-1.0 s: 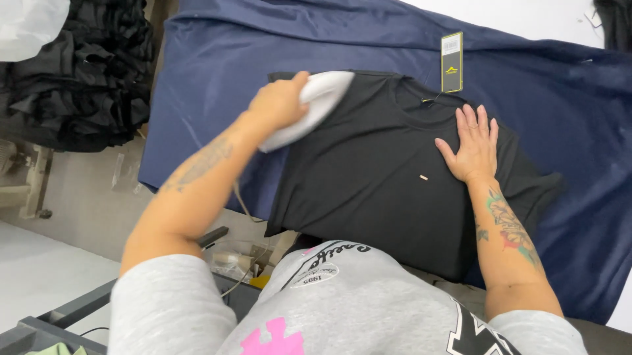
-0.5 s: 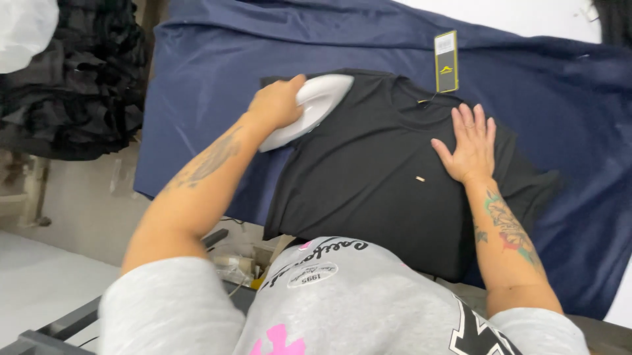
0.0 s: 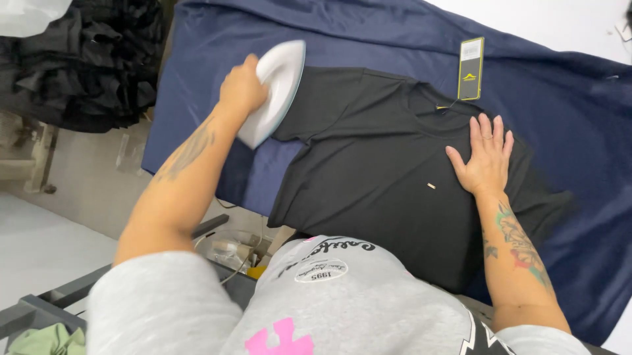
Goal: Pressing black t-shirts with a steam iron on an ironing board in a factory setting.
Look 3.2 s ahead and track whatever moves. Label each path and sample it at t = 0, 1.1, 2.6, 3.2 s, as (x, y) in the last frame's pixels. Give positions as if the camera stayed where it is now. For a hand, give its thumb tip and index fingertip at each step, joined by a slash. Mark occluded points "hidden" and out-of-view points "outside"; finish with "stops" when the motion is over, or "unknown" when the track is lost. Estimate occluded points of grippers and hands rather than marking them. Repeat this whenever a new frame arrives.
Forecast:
white steam iron: (275, 93) (292, 128) (203, 49) (204, 95)
left hand: (259, 88)/(254, 76) (278, 125)/(279, 112) (200, 88)/(182, 76) (222, 116)/(190, 108)
right hand: (449, 149)/(474, 119) (327, 183)/(320, 166) (324, 194)/(332, 162) (456, 270)/(472, 279)

